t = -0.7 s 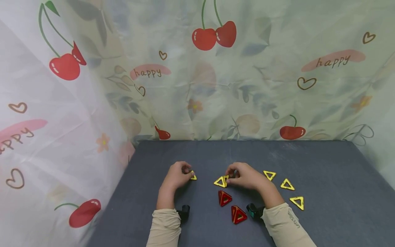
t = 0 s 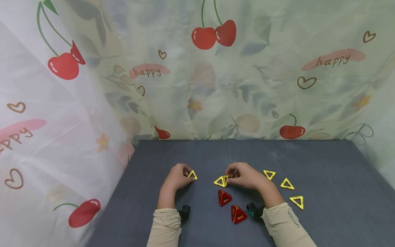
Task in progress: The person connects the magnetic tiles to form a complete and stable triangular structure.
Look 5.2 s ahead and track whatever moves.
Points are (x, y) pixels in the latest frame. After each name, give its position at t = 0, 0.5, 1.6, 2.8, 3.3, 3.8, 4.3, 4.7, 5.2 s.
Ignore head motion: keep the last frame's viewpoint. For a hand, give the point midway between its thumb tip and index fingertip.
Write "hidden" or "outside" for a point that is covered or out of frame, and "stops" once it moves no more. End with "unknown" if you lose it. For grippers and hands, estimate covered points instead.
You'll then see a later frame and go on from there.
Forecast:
yellow and red triangle tile: (225, 180) (225, 180) (223, 181) (221, 180) (219, 178) stops
yellow and red triangle tile: (193, 175) (199, 175) (218, 180) (218, 180) (215, 178) (214, 178) (214, 180) stops
yellow and red triangle tile: hidden hidden hidden hidden (257, 180) (256, 180) (256, 180) (250, 179) (242, 179)
left hand: (193, 174) (198, 173) (215, 177) (219, 175) (217, 177) (214, 176) (213, 178) stops
right hand: (226, 177) (225, 178) (222, 178) (230, 171) (246, 171) (255, 178) (257, 180) (250, 179) (242, 179)

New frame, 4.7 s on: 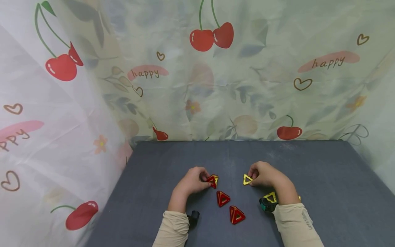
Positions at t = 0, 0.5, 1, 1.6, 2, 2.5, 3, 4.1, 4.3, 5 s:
yellow and red triangle tile: (248, 180) (240, 179) (231, 181) (227, 183) (226, 182) (223, 183) (223, 183) hidden hidden (223, 182)
left hand: (210, 180) (211, 180) (214, 180) (215, 181) (215, 181) (215, 180) (215, 181) (231, 179) (240, 184) (271, 201)
right hand: (248, 179) (240, 179) (231, 180) (230, 182) (228, 180) (223, 178) (223, 178) (256, 176) (266, 179) (288, 191)

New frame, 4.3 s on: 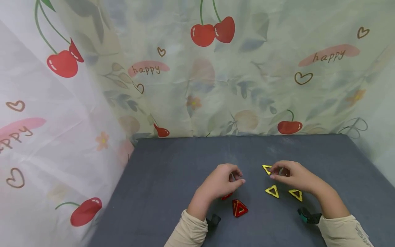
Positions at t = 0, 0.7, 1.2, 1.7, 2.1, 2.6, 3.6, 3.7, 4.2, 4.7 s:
yellow and red triangle tile: (297, 195) (297, 195) (296, 194) (296, 195) (297, 197) (291, 194) (282, 194) (282, 194) (281, 194) (278, 192)
left hand: (242, 178) (273, 194) (279, 192) (279, 189) (275, 188) (274, 191) stops
right hand: (267, 174) (289, 185) (294, 187) (297, 191) (296, 193) (289, 192) (281, 191) (281, 191) (281, 192) (276, 188)

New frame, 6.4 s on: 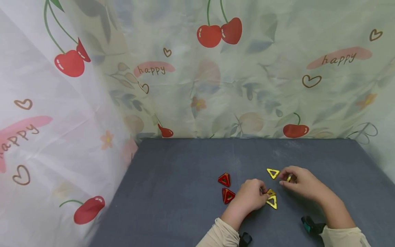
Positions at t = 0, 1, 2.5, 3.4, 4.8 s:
yellow and red triangle tile: (289, 179) (284, 188) (274, 195) (270, 194) (271, 198)
right hand: (275, 180) (279, 187) (273, 192) (266, 190) (270, 173)

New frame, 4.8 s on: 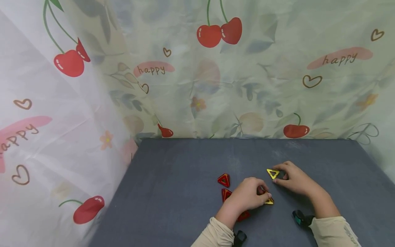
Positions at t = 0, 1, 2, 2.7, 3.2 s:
yellow and red triangle tile: (270, 198) (264, 197) stops
yellow and red triangle tile: (273, 174) (274, 187) (270, 196) (269, 195) (266, 196)
left hand: (268, 192) (260, 191) (260, 192) stops
right hand: (270, 173) (271, 186) (269, 194) (267, 192) (264, 192)

